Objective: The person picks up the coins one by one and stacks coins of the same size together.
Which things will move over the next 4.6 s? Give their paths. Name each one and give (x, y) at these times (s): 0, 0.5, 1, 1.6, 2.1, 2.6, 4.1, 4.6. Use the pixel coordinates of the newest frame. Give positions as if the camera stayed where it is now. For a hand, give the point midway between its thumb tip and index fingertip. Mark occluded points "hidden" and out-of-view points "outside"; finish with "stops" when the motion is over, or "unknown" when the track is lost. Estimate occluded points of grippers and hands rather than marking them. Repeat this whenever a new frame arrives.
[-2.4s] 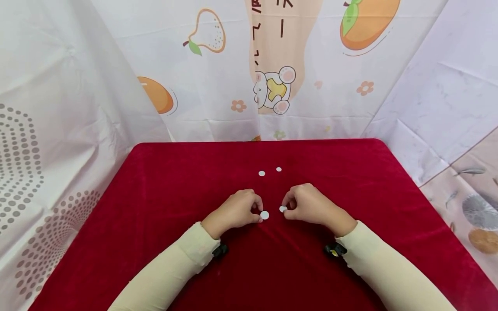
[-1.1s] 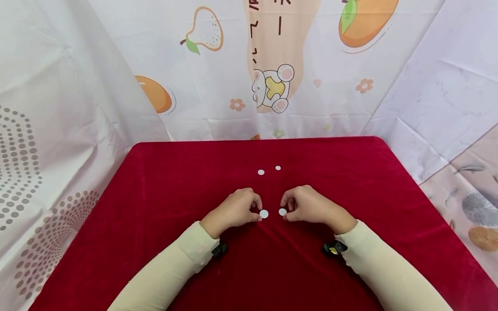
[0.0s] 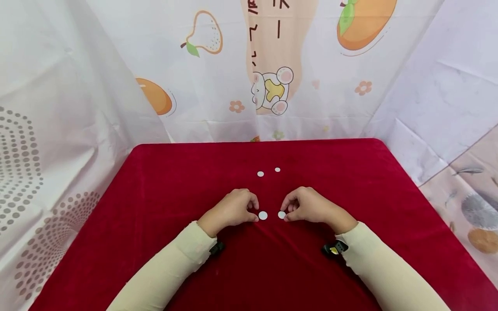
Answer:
left hand: (255, 217) (251, 210) (251, 200) (254, 193) (257, 183) (258, 176) stops

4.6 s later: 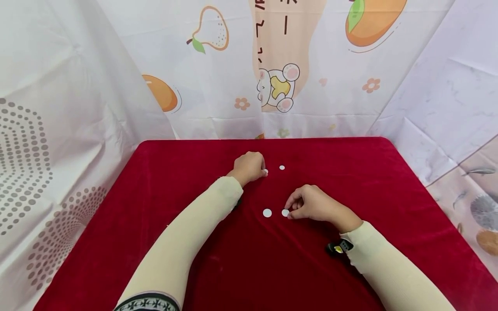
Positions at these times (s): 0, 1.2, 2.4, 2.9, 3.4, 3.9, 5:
medium silver coin: (265, 171) (269, 175) (270, 180) (273, 188) (278, 196) (280, 204) (284, 210)
left hand: (263, 173) (266, 179) (268, 184) (272, 191) (277, 200) (278, 210) (281, 217)

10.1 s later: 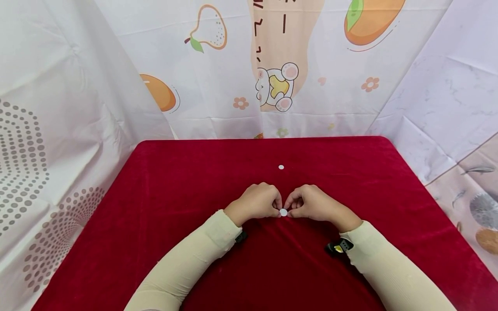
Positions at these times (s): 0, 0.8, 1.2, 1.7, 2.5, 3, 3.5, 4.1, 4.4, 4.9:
right hand: (288, 214) (288, 213) (290, 210) (295, 201) (306, 192) (308, 195) (308, 197) stops

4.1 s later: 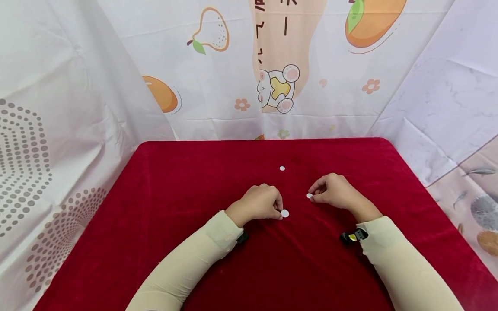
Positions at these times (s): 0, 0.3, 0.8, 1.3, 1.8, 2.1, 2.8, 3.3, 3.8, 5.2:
small silver coin: (309, 195) (309, 195) (308, 198) (305, 203) (302, 209) stops
left hand: (280, 218) (280, 218) (280, 218) (279, 218) (279, 218) (279, 218) (279, 218) (279, 218) (279, 218) (282, 203)
right hand: (310, 198) (310, 198) (309, 200) (306, 206) (304, 211) (303, 214) stops

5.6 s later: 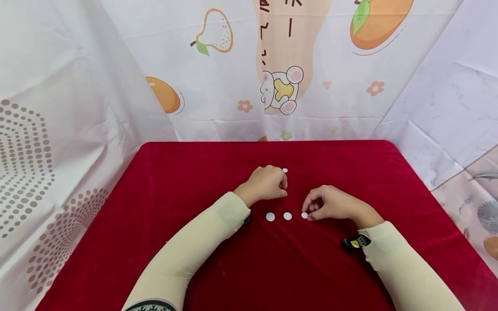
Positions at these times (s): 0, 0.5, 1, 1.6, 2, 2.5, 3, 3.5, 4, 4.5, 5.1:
small silver coin: (285, 170) hidden hidden (285, 170) (285, 171) (285, 171) (285, 172) (284, 173) (290, 177) (295, 185) (302, 200)
left hand: (285, 194) (288, 179) (287, 171) (286, 171) (286, 172) (285, 173) (283, 175) (282, 177) (288, 181) (294, 188) (302, 203)

